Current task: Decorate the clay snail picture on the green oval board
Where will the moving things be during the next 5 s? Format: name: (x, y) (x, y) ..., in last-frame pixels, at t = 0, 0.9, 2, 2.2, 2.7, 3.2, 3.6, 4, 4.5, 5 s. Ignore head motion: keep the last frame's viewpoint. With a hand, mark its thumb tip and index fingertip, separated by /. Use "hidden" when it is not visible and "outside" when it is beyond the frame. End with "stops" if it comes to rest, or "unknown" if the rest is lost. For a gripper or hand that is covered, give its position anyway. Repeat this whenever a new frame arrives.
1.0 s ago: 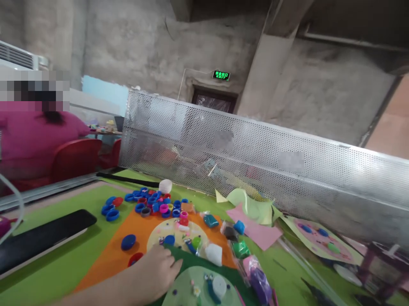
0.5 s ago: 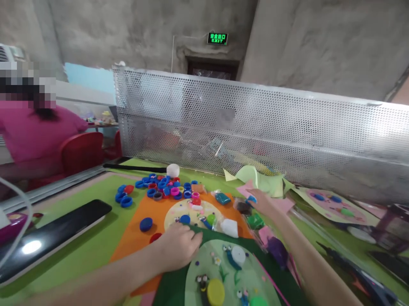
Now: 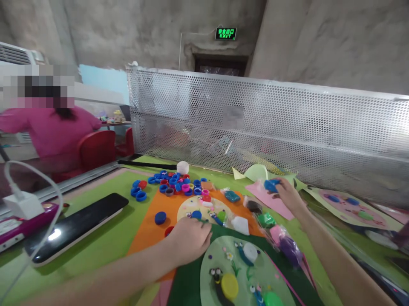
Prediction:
bag of bright blue clay: (272, 186) (232, 235) (250, 264) (254, 259) (256, 266) (256, 262) (263, 240) (264, 247) (260, 264) (259, 263)
left hand: (211, 235)/(209, 231) (243, 278)/(223, 286) (227, 257)/(213, 271) (227, 254)/(221, 245) (239, 265)/(214, 199) (240, 253)/(205, 189) (233, 219)/(205, 180) (241, 232)/(217, 176) (243, 257)/(223, 185) (242, 242)/(212, 186)
right hand: (264, 183)/(262, 182) (233, 262)/(251, 284) (248, 272)/(241, 246) (253, 267)/(246, 243) (249, 275)/(247, 251) (251, 281)/(245, 252) (258, 253)/(256, 230) (257, 259)/(256, 236) (251, 278)/(250, 249) (257, 286)/(253, 249)

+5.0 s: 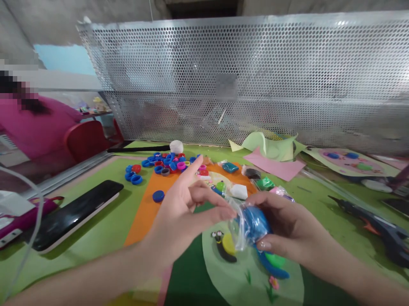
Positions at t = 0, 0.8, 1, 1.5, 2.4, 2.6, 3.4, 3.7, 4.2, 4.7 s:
bag of bright blue clay: (253, 224) (252, 208) (255, 208) (279, 211) (278, 208) (279, 208) (271, 204) (275, 199) stops
tiny piece of blue clay: hidden (221, 191) (220, 196) (219, 189) (214, 203) (215, 205) hidden hidden hidden hidden
left hand: (233, 206)/(200, 156) (219, 189)/(203, 150) (222, 198)/(212, 159) (218, 193)/(218, 187) (217, 203)/(211, 179) (216, 204)/(212, 181) (219, 202)/(221, 186) (224, 202)/(228, 185) (223, 202)/(228, 182) (222, 203)/(228, 182)
right hand: (251, 245)/(246, 212) (249, 218)/(246, 202) (254, 216)/(251, 201) (277, 219)/(272, 206) (276, 215)/(272, 202) (276, 215)/(272, 203) (271, 207)/(267, 200) (275, 201)/(271, 196) (272, 204)/(269, 197) (272, 205)/(269, 197)

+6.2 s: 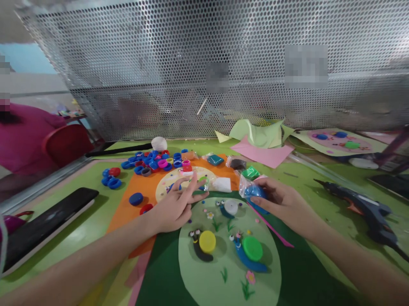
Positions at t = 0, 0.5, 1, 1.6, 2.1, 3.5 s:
bag of bright blue clay: (254, 193) (254, 192) (249, 230) (254, 264) (252, 271) (243, 278)
left hand: (188, 203)/(199, 174) (188, 207)/(203, 182) (228, 240)/(217, 248) (229, 250)/(216, 260) (233, 248)/(216, 263) (233, 250)/(215, 259)
right hand: (250, 196)/(249, 189) (251, 195)/(250, 187) (241, 243)/(239, 211) (252, 231)/(250, 248) (239, 242)/(241, 262) (241, 236)/(239, 259)

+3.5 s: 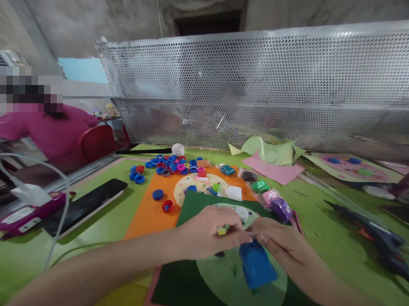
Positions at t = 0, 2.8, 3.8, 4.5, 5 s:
bag of bright blue clay: (256, 263) (278, 212) (292, 203) (243, 182) (243, 182)
left hand: (249, 240)/(233, 246) (203, 195)/(202, 185) unknown
right hand: (256, 230)/(253, 251) (277, 195)/(270, 197) (282, 187)/(283, 190) (248, 169)/(249, 168) (218, 167)/(220, 162)

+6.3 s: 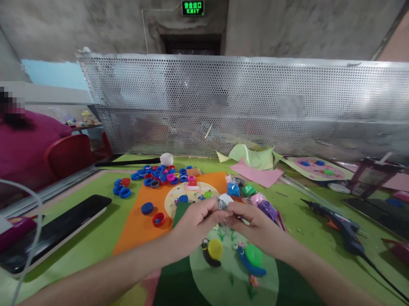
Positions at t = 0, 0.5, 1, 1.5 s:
bag of dark teal clay: (224, 208) (236, 219) stops
left hand: (226, 209)/(211, 221) (225, 213)/(210, 224) (220, 215)/(220, 194) (221, 218)/(210, 174)
right hand: (225, 214)/(233, 227) (227, 229)/(224, 208) (227, 228)/(225, 202) (232, 226)/(226, 205)

